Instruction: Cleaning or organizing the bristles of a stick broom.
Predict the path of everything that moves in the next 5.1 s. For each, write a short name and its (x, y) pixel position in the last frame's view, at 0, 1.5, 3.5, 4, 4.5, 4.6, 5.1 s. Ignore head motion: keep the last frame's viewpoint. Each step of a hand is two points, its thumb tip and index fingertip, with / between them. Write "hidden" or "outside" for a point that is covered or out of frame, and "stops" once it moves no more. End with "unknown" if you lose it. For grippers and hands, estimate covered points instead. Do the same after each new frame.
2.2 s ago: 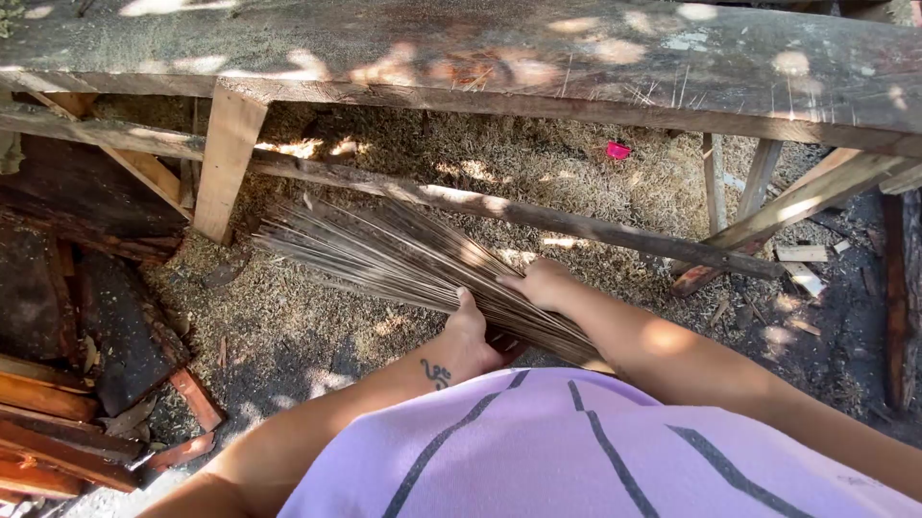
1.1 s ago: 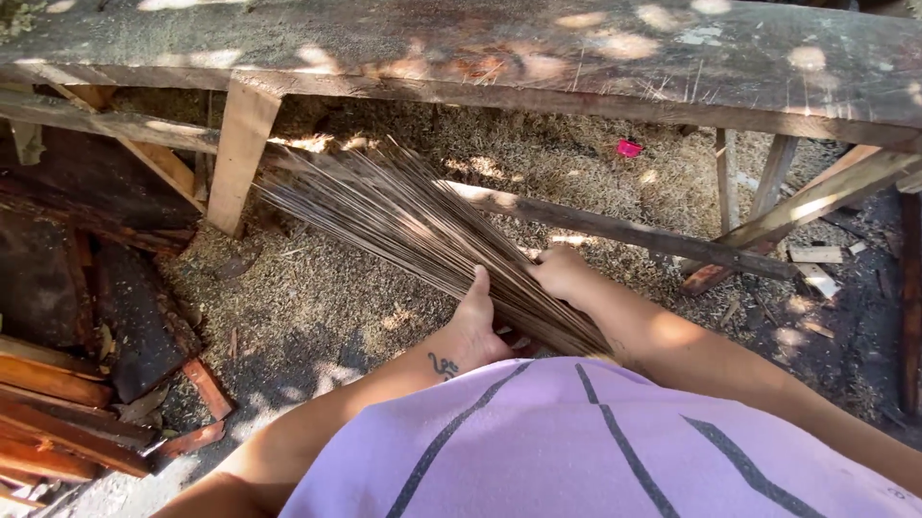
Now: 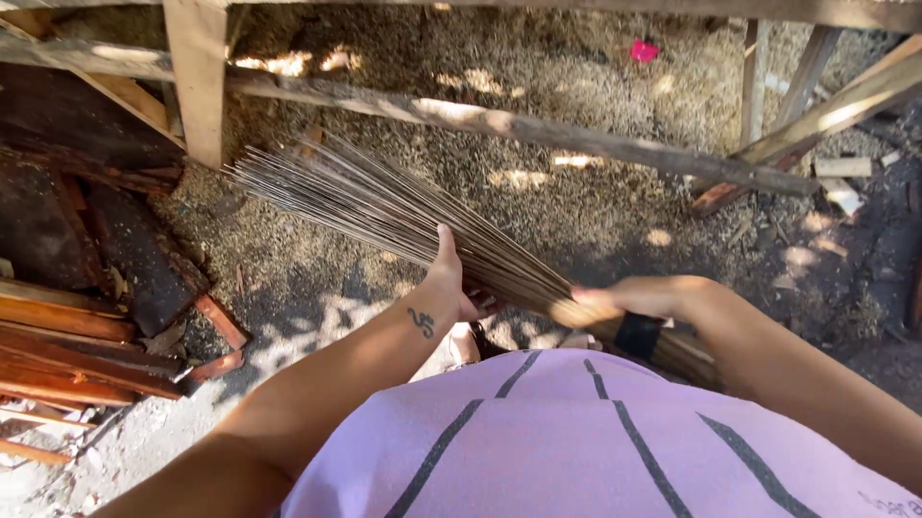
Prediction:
stick broom with black band: (468, 252) (654, 422) hidden (840, 398) (806, 331) (817, 333) (810, 340)
left hand: (438, 222)/(484, 261) (511, 231)/(509, 254) (726, 346)/(713, 368) (712, 346)/(704, 368) (727, 346)/(727, 367) (728, 342)/(731, 363) (739, 331)/(745, 353)
right hand: (577, 293)/(589, 313) (639, 400)/(625, 406) unknown

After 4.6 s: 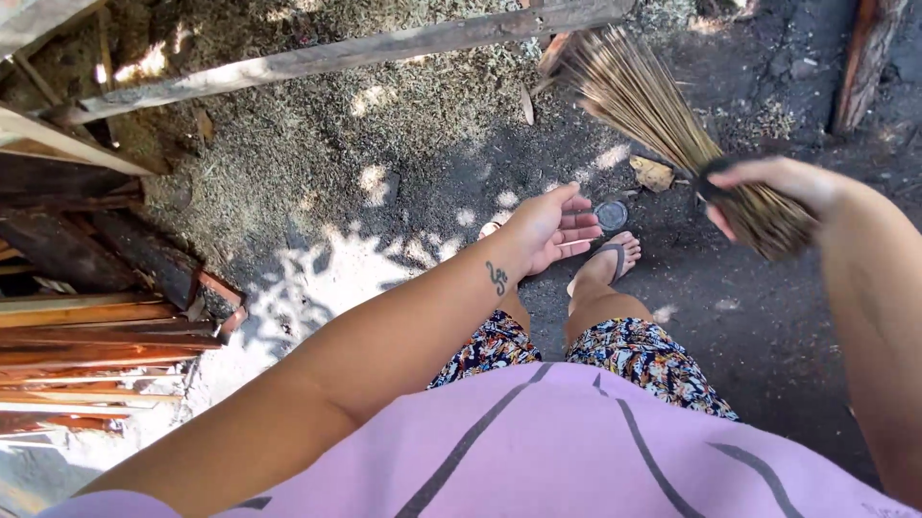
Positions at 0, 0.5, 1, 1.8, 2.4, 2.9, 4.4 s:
stick broom with black band: (680, 140) (669, 153) (824, 259) (750, 175) (630, 136) (473, 48) (464, 71)
left hand: (571, 188)/(586, 206) (582, 170)/(599, 190) (507, 150)/(522, 168) (479, 134)/(496, 149) (482, 140)/(500, 155) (479, 126)/(506, 143) (448, 95)/(477, 111)
right hand: (712, 184)/(711, 210) (686, 193)/(684, 216) (790, 241)/(772, 254) (721, 167)/(711, 176) (620, 165)/(617, 185) (507, 69)/(499, 95) (480, 76)/(476, 98)

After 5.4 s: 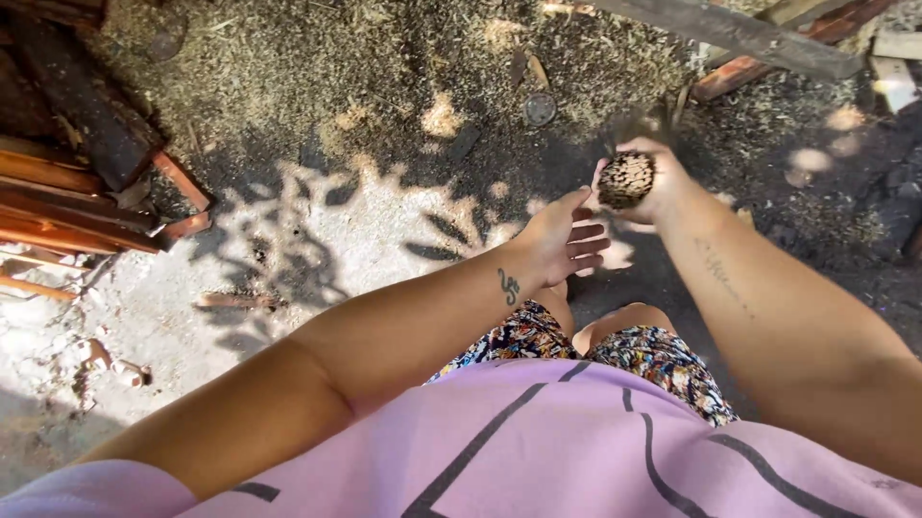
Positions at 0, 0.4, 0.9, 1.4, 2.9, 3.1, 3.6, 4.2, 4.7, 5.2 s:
stick broom with black band: (631, 165) (612, 198) (567, 136) (550, 143) (657, 136) (687, 97) (627, 114) (619, 95) (650, 83) (645, 58)
left hand: (583, 193)/(596, 217) (619, 180)/(622, 199) (569, 176)/(563, 179) (574, 187)/(579, 193) (605, 153)/(616, 162) (598, 148)/(608, 160) (551, 130)/(572, 130) (622, 120)/(653, 121) (563, 114)/(590, 108) (660, 80)/(690, 82)
right hand: (625, 147)/(616, 158) (611, 191)/(584, 197) (555, 168)/(537, 187) (563, 150)/(554, 166) (671, 140)/(680, 156) (708, 115)/(710, 139) (818, 170)/(773, 100) (666, 69)/(672, 34) (791, 52)/(756, 79) (705, 19)/(698, 20)

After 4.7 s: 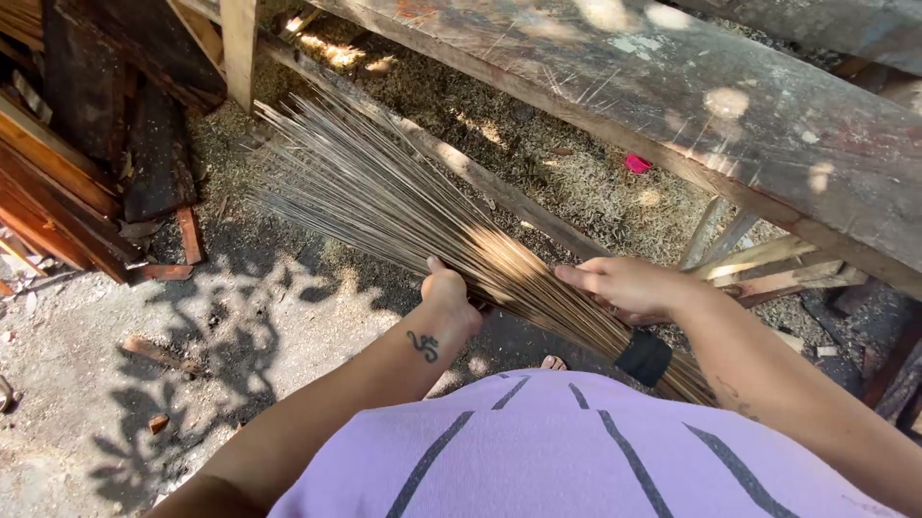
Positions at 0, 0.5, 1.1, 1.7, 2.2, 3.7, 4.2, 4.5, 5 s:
stick broom with black band: (490, 262) (497, 249) (493, 243) (497, 246) (493, 242) (497, 236) (491, 239) (493, 238) (494, 246)
left hand: (432, 260)/(463, 268) (486, 259)/(520, 273) (479, 258)/(518, 274) (463, 264)/(502, 282) (466, 262)/(507, 283) (482, 259)/(512, 278) (480, 255)/(514, 277) (480, 258)/(518, 280) (487, 260)/(518, 282)
right hand: (555, 268)/(570, 289) (539, 241)/(558, 245) (513, 229)/(535, 252) (518, 226)/(534, 238) (517, 236)/(542, 245) (519, 218)/(536, 235) (514, 232)/(538, 235) (518, 209)/(528, 230) (542, 239)/(547, 232)

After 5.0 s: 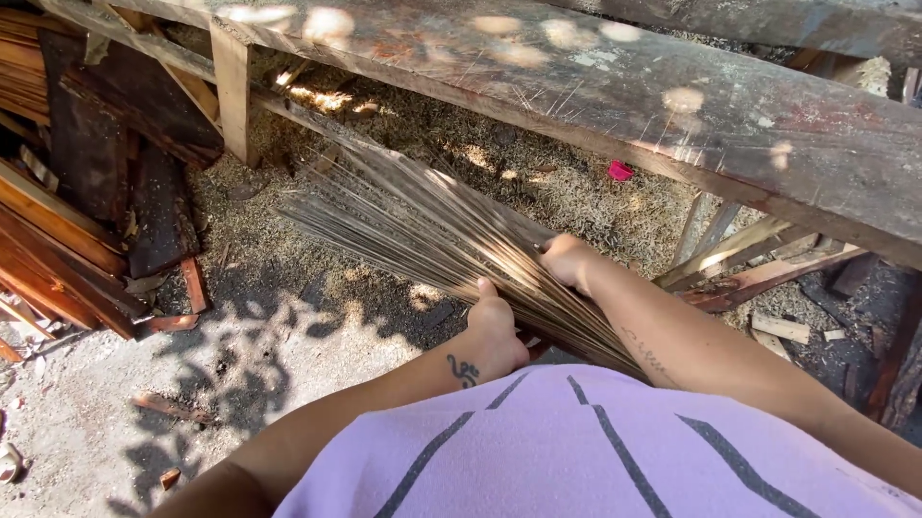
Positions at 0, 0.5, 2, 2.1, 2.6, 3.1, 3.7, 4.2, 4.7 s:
stick broom with black band: (490, 269) (485, 256) (491, 263) (491, 261) (493, 258) (493, 250) (483, 255) (485, 264) (484, 281)
left hand: (483, 280)/(514, 301) (479, 279)/(511, 298) (479, 282)/(513, 295) (483, 281)/(515, 296) (490, 281)/(532, 293) (479, 241)/(530, 271) (471, 279)/(507, 291) (472, 285)/(507, 300) (434, 279)/(469, 289)
right hand: (537, 260)/(541, 255) (497, 251)/(519, 258) (530, 256)/(545, 261) (514, 253)/(541, 249) (509, 256)/(538, 263) (501, 236)/(546, 239) (488, 240)/(518, 255) (509, 256)/(523, 243) (550, 283)/(569, 280)

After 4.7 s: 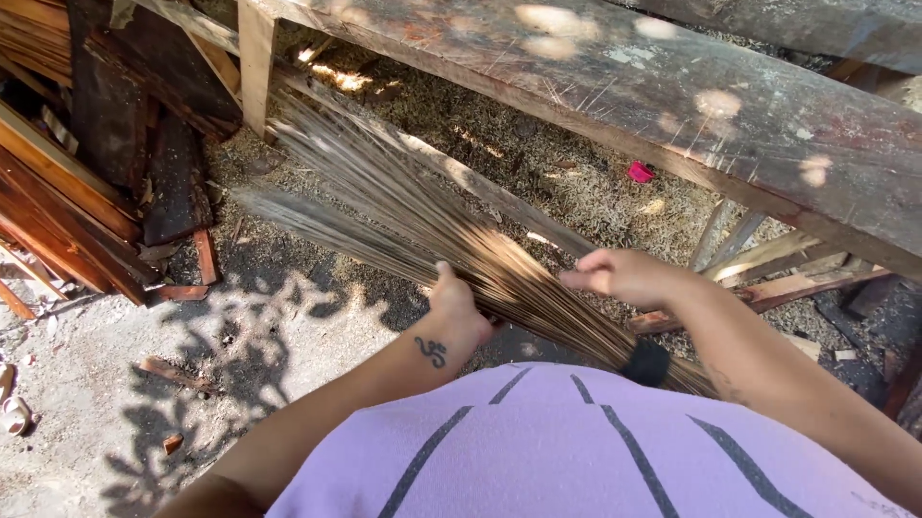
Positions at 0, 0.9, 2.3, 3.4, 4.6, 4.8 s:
stick broom with black band: (490, 269) (442, 329) (232, 340) (247, 218) (242, 248) (237, 261)
left hand: (439, 264)/(474, 276) (378, 340)/(385, 342) (228, 331)/(246, 326) (168, 262)/(192, 266) (176, 264)/(192, 268) (187, 273)/(197, 276)
right hand: (559, 277)/(577, 274) (446, 322)/(456, 337) (225, 330)/(228, 347) (237, 235)/(242, 245) (236, 250)/(243, 259) (229, 286)/(233, 297)

